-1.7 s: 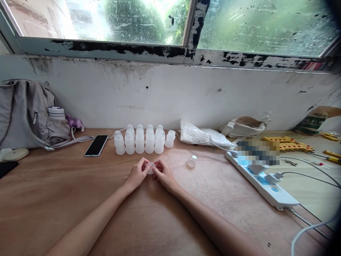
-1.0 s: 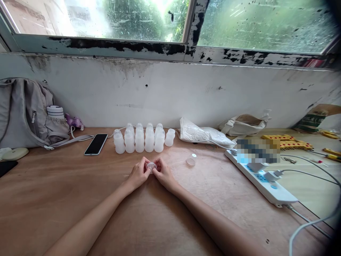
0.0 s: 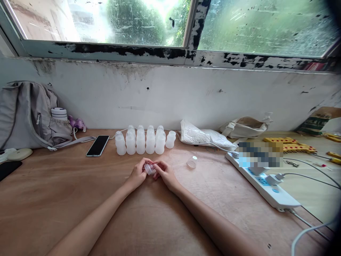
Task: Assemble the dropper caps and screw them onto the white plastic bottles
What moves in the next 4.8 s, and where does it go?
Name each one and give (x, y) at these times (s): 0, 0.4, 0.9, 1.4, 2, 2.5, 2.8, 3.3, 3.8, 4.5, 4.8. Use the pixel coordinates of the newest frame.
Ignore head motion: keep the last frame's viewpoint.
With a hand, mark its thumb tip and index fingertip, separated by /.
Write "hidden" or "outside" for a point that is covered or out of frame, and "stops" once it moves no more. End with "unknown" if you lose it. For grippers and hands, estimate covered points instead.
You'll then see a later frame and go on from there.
translucent dropper cap with screw collar: (149, 169) (150, 167) (151, 167) (153, 170) (150, 163) (139, 157) (140, 157) (141, 158) (141, 157) (144, 158) (143, 160)
white plastic bottle: (170, 140) (170, 140) (170, 140) (170, 140) (174, 139) (152, 161) (152, 162) (154, 162) stops
left hand: (150, 168)/(152, 164) (153, 169)/(152, 163) (154, 170)/(151, 164) (155, 173)/(153, 164) (149, 162)/(149, 160) (137, 155)/(138, 155) (138, 154)/(138, 155) (139, 155)/(138, 156) (139, 156)/(138, 156) (141, 157)/(142, 153) (140, 156)/(140, 152)
right hand: (154, 164)/(153, 164) (156, 164)/(156, 164) (161, 160)/(161, 159) (169, 148)/(175, 142) (171, 142)/(178, 141) (157, 168)/(160, 157) (156, 169)/(157, 158) (157, 168)/(158, 157) (159, 168)/(159, 158) (161, 162)/(161, 161) (159, 164)/(159, 161)

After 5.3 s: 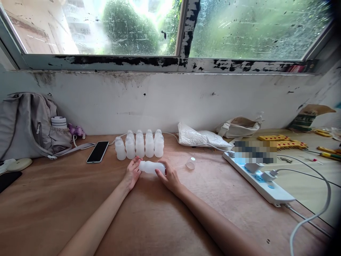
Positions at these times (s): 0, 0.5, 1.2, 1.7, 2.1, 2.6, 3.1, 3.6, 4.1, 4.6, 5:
translucent dropper cap with screw collar: (142, 166) (144, 163) (139, 163) (143, 152) (147, 158) (156, 161) (159, 166) (158, 168) (161, 178) (163, 180) hidden
white plastic bottle: (153, 168) (156, 165) (150, 175) (149, 164) (148, 169) (150, 173) (149, 174) (149, 175) (150, 180) (151, 181) (159, 179)
clear plastic cover cap: (191, 164) (191, 164) (191, 164) (191, 164) (185, 160) (178, 155) (164, 161) (162, 165) (166, 177) (167, 178) (170, 169)
left hand: (140, 160)/(139, 157) (142, 161)/(144, 159) (145, 158)/(144, 158) (149, 156)/(147, 149) (154, 169)/(147, 154) (153, 171)/(151, 161) (153, 171)/(154, 166) (153, 172)/(153, 166) (153, 174)/(154, 173) (151, 171)/(153, 175) (161, 178)/(158, 166)
right hand: (157, 169)/(158, 163) (159, 166)/(160, 161) (152, 176)/(152, 175) (156, 164)/(150, 170) (178, 148)/(180, 144) (182, 155)/(182, 154) (168, 159)/(168, 160) (165, 158)/(169, 165) (161, 158)/(155, 170) (159, 165)/(153, 169) (168, 150)/(164, 151)

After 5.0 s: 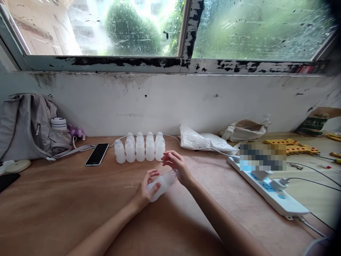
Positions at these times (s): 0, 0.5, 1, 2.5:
white plastic bottle: (159, 187) (158, 182) (157, 176) (167, 144)
clear plastic cover cap: (171, 176) (159, 170) (158, 165) (168, 134)
left hand: (161, 186)/(159, 171) (163, 190)/(156, 178) (161, 193)/(153, 175) (112, 166)/(110, 160)
right hand: (169, 155)/(165, 156) (164, 170)/(160, 169) (157, 186)/(155, 174) (170, 171)/(168, 167)

